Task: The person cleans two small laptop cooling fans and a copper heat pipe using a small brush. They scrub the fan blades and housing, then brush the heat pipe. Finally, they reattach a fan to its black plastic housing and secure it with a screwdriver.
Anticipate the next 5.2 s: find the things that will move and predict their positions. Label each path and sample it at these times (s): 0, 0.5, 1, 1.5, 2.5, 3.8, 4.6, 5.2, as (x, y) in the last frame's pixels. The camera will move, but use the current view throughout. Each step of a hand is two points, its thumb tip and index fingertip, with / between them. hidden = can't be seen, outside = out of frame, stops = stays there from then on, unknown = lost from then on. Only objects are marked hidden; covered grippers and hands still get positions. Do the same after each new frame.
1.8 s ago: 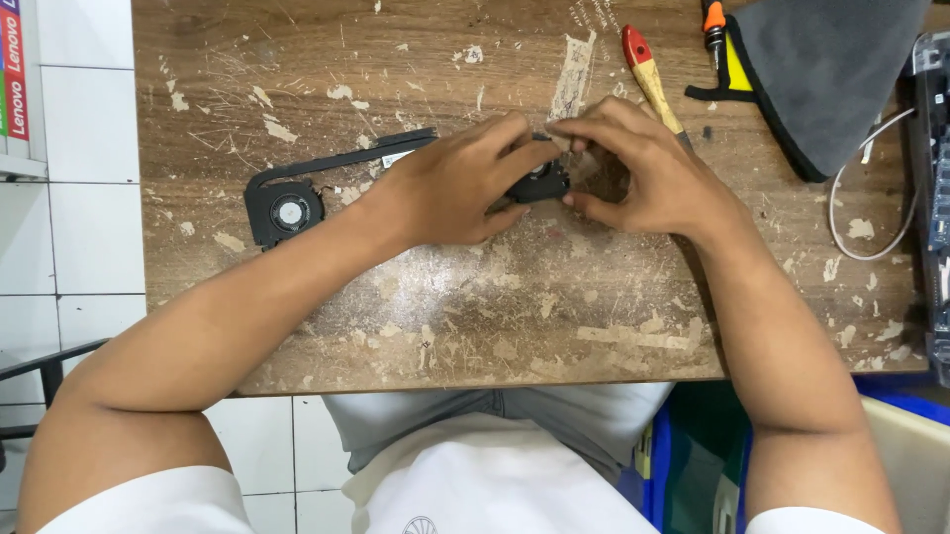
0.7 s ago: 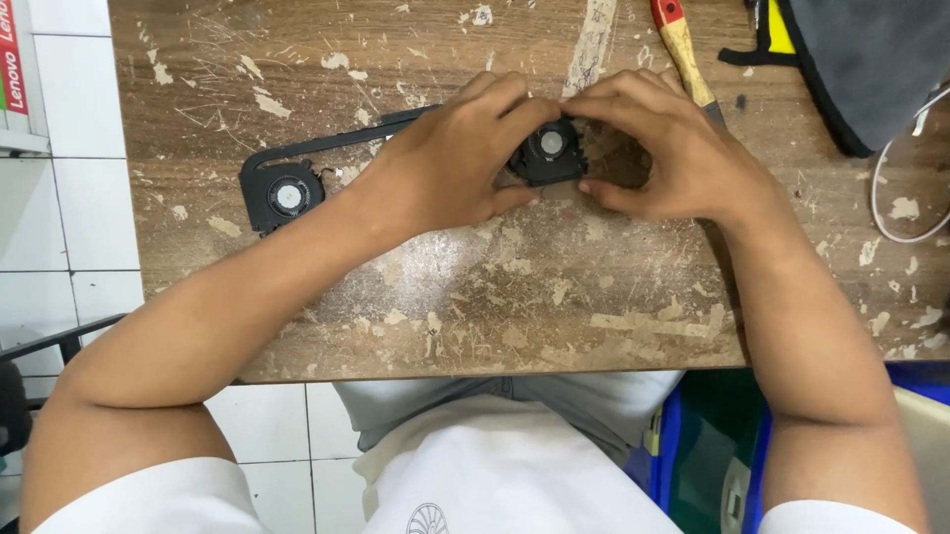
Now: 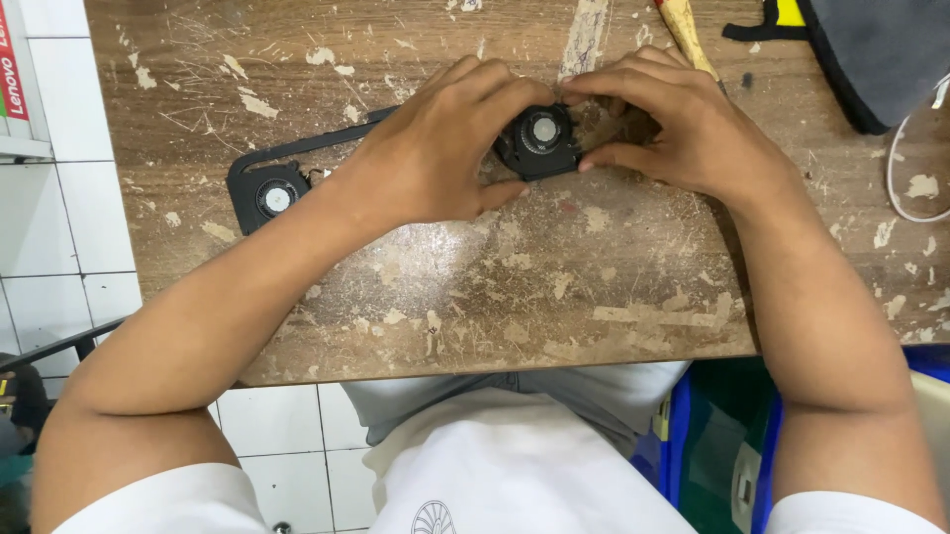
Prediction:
black dual cooling fan and heat pipe assembly: (374, 126) (374, 124) (376, 124) (374, 125) (377, 126) (380, 124) (381, 126) (394, 129)
left hand: (524, 200)/(549, 97) (525, 192)/(547, 96) (531, 190)/(550, 71) (530, 185)/(547, 72) (526, 194)/(546, 103) (527, 192)/(544, 101) (529, 191)/(546, 103) (529, 192)/(562, 138)

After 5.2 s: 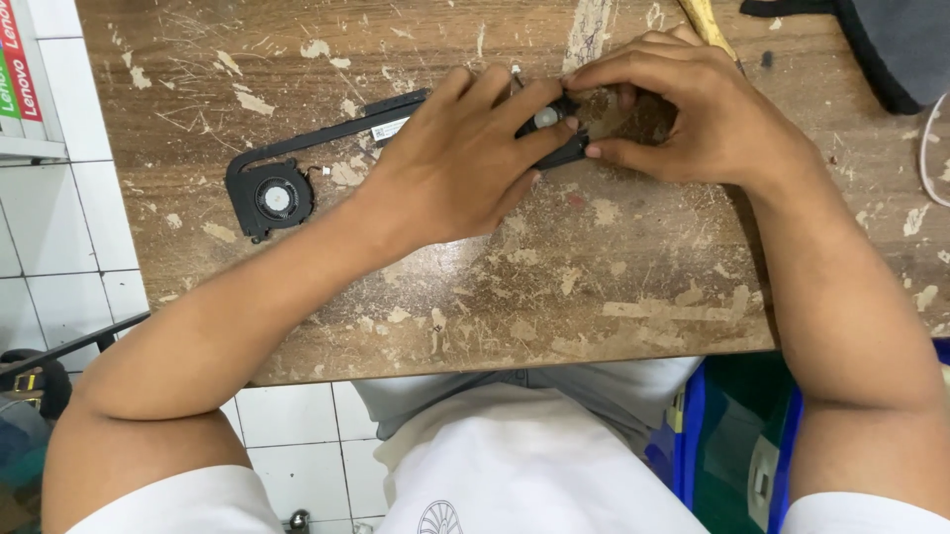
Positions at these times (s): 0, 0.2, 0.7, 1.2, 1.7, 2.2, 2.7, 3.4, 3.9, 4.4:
left hand: (534, 183)/(567, 126) (520, 178)/(549, 143) (505, 185)/(524, 177) (504, 183)/(516, 186) (507, 169)/(513, 187) (493, 167)/(525, 176) (493, 181)/(523, 180) (496, 179)/(522, 173) (500, 176)/(512, 179) (495, 182)/(510, 182)
right hand: (587, 159)/(573, 85) (586, 156)/(573, 86) (578, 184)/(556, 110) (576, 190)/(552, 81) (575, 189)/(554, 123) (573, 191)/(554, 122) (573, 195)/(552, 121) (574, 190)/(549, 112) (570, 197)/(555, 123) (567, 201)/(554, 125)

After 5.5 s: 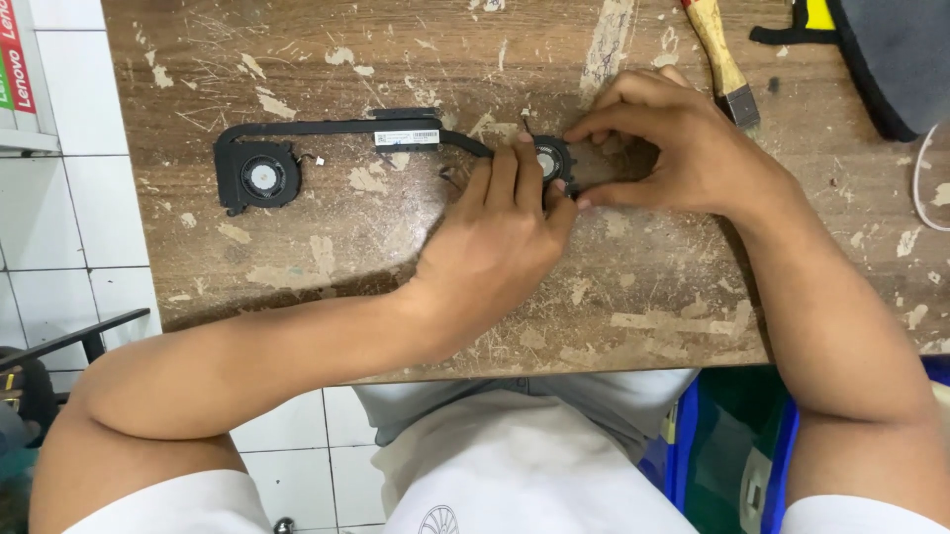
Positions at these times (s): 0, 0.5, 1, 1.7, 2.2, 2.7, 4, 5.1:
black dual cooling fan and heat pipe assembly: (405, 135) (407, 131) (406, 131) (405, 132) (408, 132) (367, 123) stops
orange and black screwdriver: hidden hidden outside outside outside outside outside (646, 23)
left hand: (575, 199)/(540, 197) (543, 197)/(538, 190) (552, 195)/(539, 190) (552, 196)/(535, 193) (543, 201)/(533, 205) (546, 111)/(537, 90) (534, 76)/(525, 45) (523, 97)/(523, 44)

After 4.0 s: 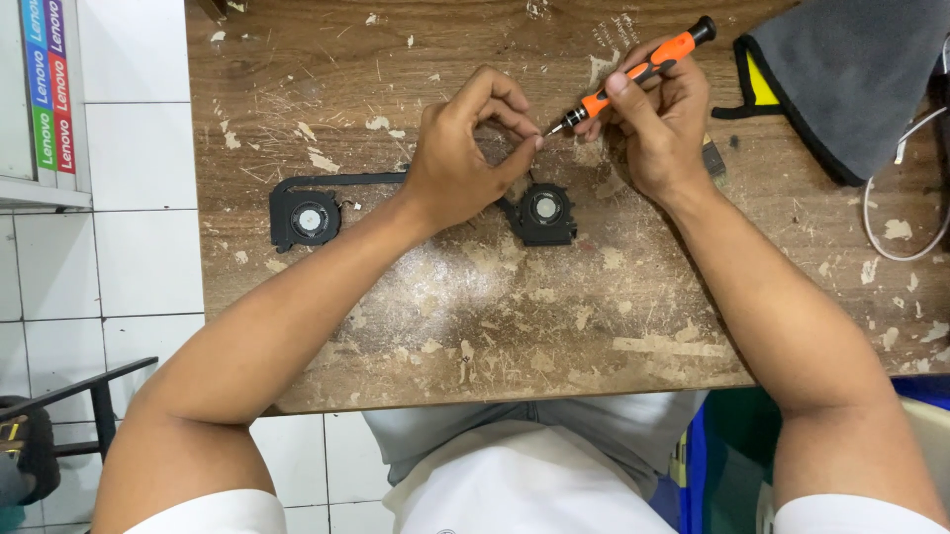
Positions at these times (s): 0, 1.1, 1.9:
orange and black screwdriver: (635, 74) (625, 99) (616, 121)
left hand: (538, 139)/(531, 116) (528, 155)/(529, 115) (526, 159)/(535, 126)
right hand: (607, 79)/(614, 79) (589, 108)/(608, 95) (571, 134)/(596, 113)

